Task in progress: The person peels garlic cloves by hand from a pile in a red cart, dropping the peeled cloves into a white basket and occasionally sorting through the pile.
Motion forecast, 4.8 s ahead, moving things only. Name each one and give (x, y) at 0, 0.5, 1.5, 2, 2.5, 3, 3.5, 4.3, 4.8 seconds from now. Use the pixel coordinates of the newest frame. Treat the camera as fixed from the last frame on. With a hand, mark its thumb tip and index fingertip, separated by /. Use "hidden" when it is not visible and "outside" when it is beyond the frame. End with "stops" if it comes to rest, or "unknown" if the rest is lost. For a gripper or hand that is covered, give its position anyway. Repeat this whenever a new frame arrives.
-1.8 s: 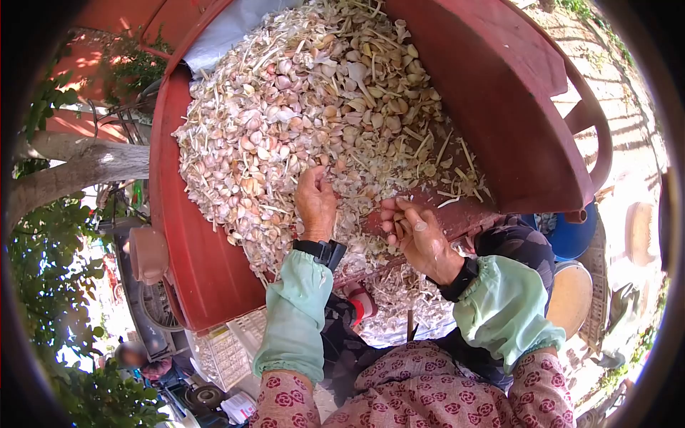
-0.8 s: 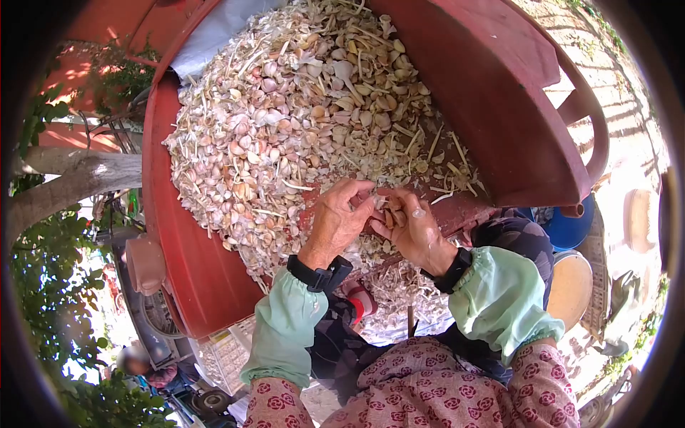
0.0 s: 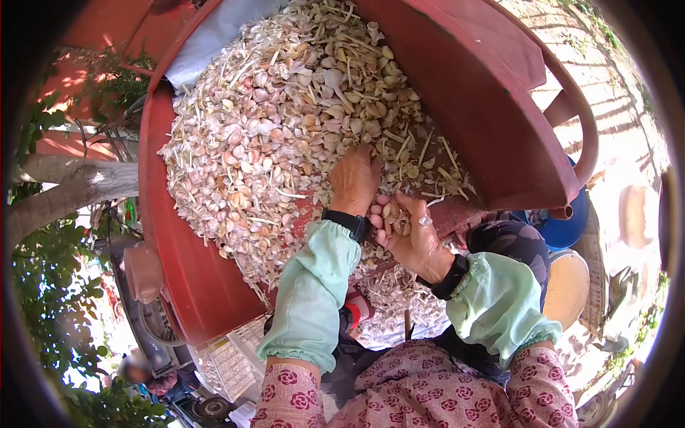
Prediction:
handful of garlic cloves: (393, 216) (388, 227) (378, 237) (384, 242) (387, 240) (389, 237) (394, 236) (380, 241) (373, 253)
pale garlic clove: hidden hidden (328, 231) (369, 242) (496, 288) (484, 237) hidden hidden hidden
left hand: (374, 159)/(368, 151) (344, 194)/(342, 190) (324, 230)/(330, 221) (366, 247)/(370, 230) (487, 296)/(497, 271) (488, 244)/(487, 219) (315, 189)/(309, 179) outside outside
right hand: (401, 193)/(381, 200) (408, 193)/(365, 196) (385, 212)/(356, 219) (389, 218)/(361, 221) (420, 250)/(390, 221) (403, 220)/(375, 217) (395, 213)/(376, 220) (383, 222)/(362, 225) (370, 231)/(350, 239)

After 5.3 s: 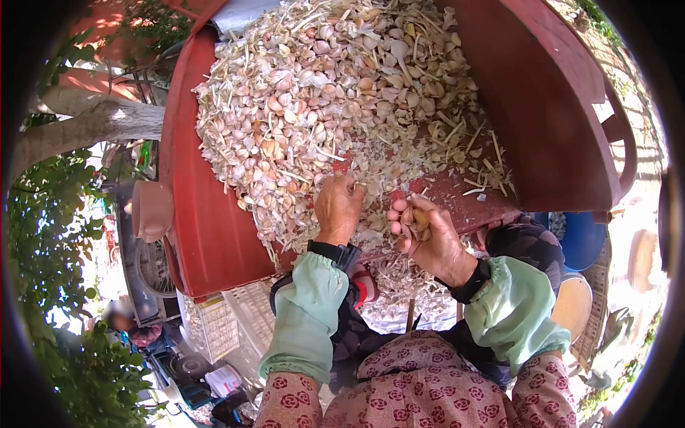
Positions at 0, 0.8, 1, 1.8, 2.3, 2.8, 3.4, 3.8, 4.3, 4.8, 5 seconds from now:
handful of garlic cloves: (414, 223) (416, 226) (412, 229) (404, 227) (180, 379) hidden hidden hidden hidden hidden hidden
small garlic clove: hidden hidden hidden (332, 238) hidden hidden hidden (219, 422) (205, 367) hidden hidden
left hand: (359, 190)/(350, 182) outside outside (333, 243)/(331, 232) (340, 355)/(333, 345) (280, 363)/(270, 361) outside outside (201, 372)/(196, 369) (288, 312)/(290, 312) (293, 306)/(292, 306)
right hand: (417, 202)/(399, 205) (415, 209)/(397, 209) (415, 207)/(394, 211) (405, 202)/(387, 210) (197, 377)/(169, 370) (307, 359)/(274, 352) outside outside (229, 377)/(210, 368) (268, 332)/(260, 324) (264, 335)/(264, 322)

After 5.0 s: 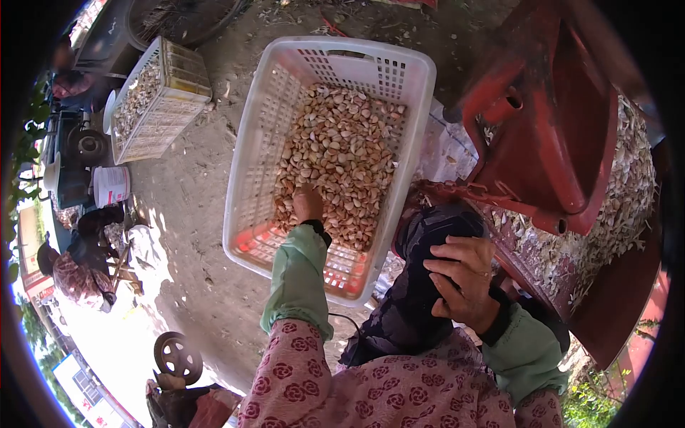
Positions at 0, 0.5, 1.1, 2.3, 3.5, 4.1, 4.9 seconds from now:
papery garlic clove: hidden hidden hidden hidden (428, 282) (555, 371) hidden
left hand: (316, 189)/(313, 186) (327, 187)/(323, 186) (337, 180)/(343, 180) (358, 198)/(356, 194) (418, 291)/(422, 268) (550, 383)/(566, 366) (552, 344)/(550, 329)
right hand: (429, 295)/(432, 268) (426, 285)/(430, 264) (427, 282)/(428, 266) (429, 288)/(426, 272) (445, 313)/(457, 313) (525, 382)/(554, 375) (571, 391)/(576, 372)

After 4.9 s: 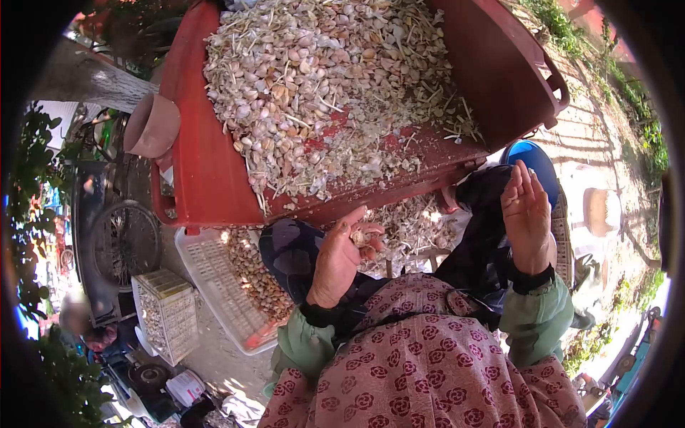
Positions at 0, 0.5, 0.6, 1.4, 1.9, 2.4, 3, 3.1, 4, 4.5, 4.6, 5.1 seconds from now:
left hand: (340, 224)/(365, 209) (319, 187)/(319, 177) (309, 164)/(307, 156) (362, 163)/(359, 145) (374, 259)/(361, 263) (411, 179)/(397, 177) (304, 136)/(303, 135) (305, 137)/(303, 138) (347, 152)/(352, 140) (316, 140)/(313, 135) (316, 139)/(311, 137) (312, 141)/(308, 138)
right hand: (541, 185)/(523, 166) (409, 117)/(387, 111) (401, 122)/(382, 115) (365, 159)/(355, 149) (439, 189)/(429, 179) (444, 178)/(437, 163) (380, 141)/(366, 138) (379, 140)/(363, 139) (378, 146)/(358, 145) (494, 144)/(477, 141) (527, 181)/(501, 173) (542, 163)/(516, 152)

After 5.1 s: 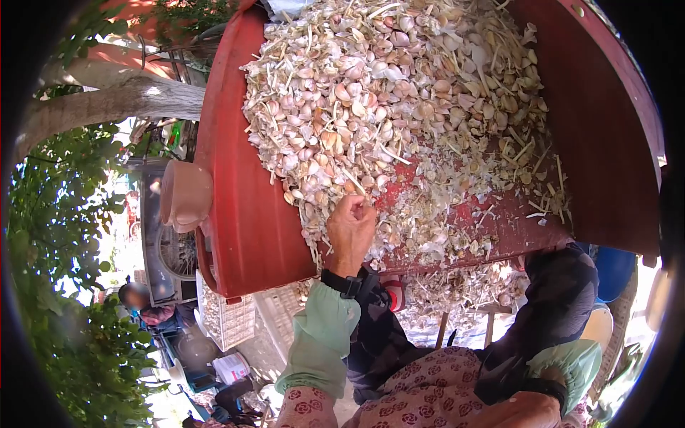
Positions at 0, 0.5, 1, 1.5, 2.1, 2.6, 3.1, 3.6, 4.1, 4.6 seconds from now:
handful of garlic cloves: hidden (442, 253) (449, 253) (446, 253) (448, 270) (451, 296) (448, 250) (465, 244) (485, 238) (464, 239)
white garlic clove: hidden hidden (367, 193) (419, 229) (430, 260) (444, 305) hidden hidden hidden hidden
garlic piece with dry stalk: hidden hidden hidden hidden hidden hidden (374, 191) (423, 226) hidden hidden
left hand: (368, 206)/(363, 202) (405, 236)/(406, 222) (366, 195)/(363, 186) (413, 236)/(413, 220) (411, 423)/outside (426, 311)/(431, 299) (361, 204)/(359, 195) (418, 246)/(420, 238) (385, 186)/(386, 179) (477, 424)/(481, 426)
right hand: outside (456, 227)/(428, 231) (448, 234)/(433, 238) (432, 272)/(420, 231) (444, 361)/(429, 346) (462, 311)/(422, 281) (439, 263)/(430, 235) (430, 257)/(427, 240) (510, 225)/(462, 205) (465, 226)/(449, 221)

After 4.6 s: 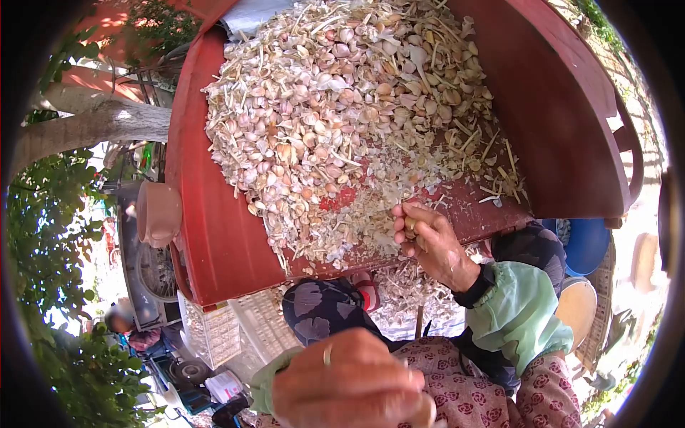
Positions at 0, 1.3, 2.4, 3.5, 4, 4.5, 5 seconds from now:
handful of garlic cloves: (411, 228) (413, 234) (422, 230) (406, 249) (413, 249) hidden hidden
yellowish garlic clove: hidden hidden hidden hidden (330, 186) (369, 246) outside
left hand: (419, 393)/(411, 390) (348, 193)/(348, 192) (550, 280)/(565, 262) (426, 413)/(420, 410) (325, 189)/(321, 181) (362, 252)/(362, 240) outside/(260, 420)
right hand: (410, 216)/(395, 213) (413, 207)/(397, 216) (425, 204)/(408, 212) (417, 229)/(388, 232) (411, 222)/(398, 229) (381, 278)/(371, 253) outside/(273, 411)

